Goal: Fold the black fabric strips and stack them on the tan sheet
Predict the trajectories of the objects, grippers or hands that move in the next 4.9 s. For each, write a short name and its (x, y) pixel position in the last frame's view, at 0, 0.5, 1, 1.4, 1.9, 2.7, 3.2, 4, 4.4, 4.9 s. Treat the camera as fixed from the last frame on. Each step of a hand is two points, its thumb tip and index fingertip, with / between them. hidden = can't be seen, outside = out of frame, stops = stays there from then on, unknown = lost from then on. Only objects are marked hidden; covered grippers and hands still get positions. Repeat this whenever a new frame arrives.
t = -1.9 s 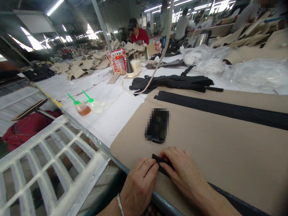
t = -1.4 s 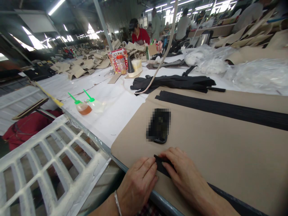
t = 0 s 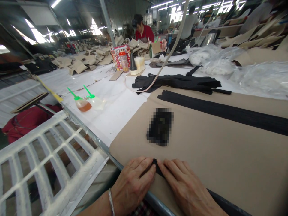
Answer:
black fabric strip: (214, 196) (214, 194) (238, 207) (247, 213) outside outside outside outside outside outside
left hand: (152, 176)/(158, 167) (151, 175)/(158, 167) (154, 174)/(161, 167) (159, 174)/(166, 164) (164, 178)/(171, 167) (162, 175)/(180, 172) (187, 199)/(203, 189) (184, 199)/(216, 196) (196, 202)/(219, 200) (200, 207)/(233, 209)
right hand: (172, 177)/(158, 162) (163, 175)/(158, 162) (170, 183)/(168, 169) (185, 179)/(170, 172) (183, 194)/(178, 176) (226, 209)/(199, 191) (220, 210)/(208, 202) outside outside outside

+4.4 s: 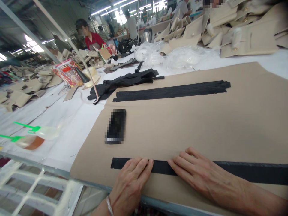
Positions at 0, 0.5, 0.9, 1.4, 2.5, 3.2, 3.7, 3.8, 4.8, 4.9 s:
black fabric strip: (219, 167) (241, 171) (223, 174) (207, 173) (214, 177) (206, 175) (209, 175) (210, 176) (215, 178) (215, 177)
left hand: (139, 173)/(154, 162) (144, 174)/(161, 162) (174, 179)/(189, 166) (180, 180)/(196, 166) (223, 187)/(248, 174) (226, 184)/(257, 174) (234, 184)/(264, 178) (239, 185)/(266, 180) (253, 189)/(284, 181) (252, 189)/(284, 181)
right hand: (185, 169)/(171, 167) (202, 173)/(185, 168) (207, 175)/(193, 170) (222, 177)/(210, 173) (272, 188)/(248, 178) outside/(280, 180) outside outside outside outside

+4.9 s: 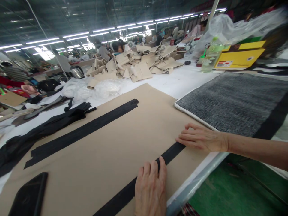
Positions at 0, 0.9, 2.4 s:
black fabric strip: (132, 188) (135, 187) (121, 195)
left hand: (155, 175)/(161, 157) (158, 174)/(161, 159) outside/(96, 205)
right hand: (187, 142)/(177, 142) (199, 133)/(181, 132) unknown

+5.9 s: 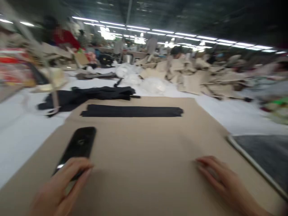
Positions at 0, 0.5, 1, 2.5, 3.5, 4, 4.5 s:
black fabric strip: hidden outside outside outside hidden hidden (147, 180)
right hand: (208, 177)/(202, 171) outside outside unknown

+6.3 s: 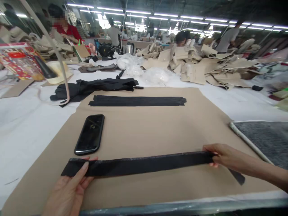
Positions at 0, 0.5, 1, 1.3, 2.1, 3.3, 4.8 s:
black fabric strip: (151, 164) (143, 168) (137, 170) (135, 166) (133, 165) (130, 165) (142, 163)
left hand: (88, 159)/(90, 157) (88, 163)/(89, 161) (92, 174)/(88, 161) (84, 175)/(84, 162) (81, 193)/(92, 174) (80, 191)/(91, 174) (86, 184)/(99, 169)

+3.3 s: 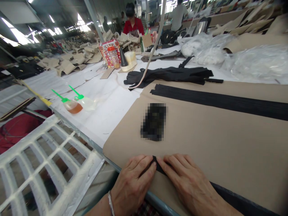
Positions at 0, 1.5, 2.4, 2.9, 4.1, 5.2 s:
black fabric strip: (218, 190) (250, 204) outside outside outside outside
left hand: (150, 174)/(159, 164) (155, 171)/(166, 163) (156, 172)/(174, 166) (182, 184)/(196, 177) (191, 189)/(219, 190) outside
right hand: (171, 173)/(157, 161) (184, 177)/(170, 169) (214, 193)/(191, 181) (227, 199)/(202, 186) outside/(260, 215) outside

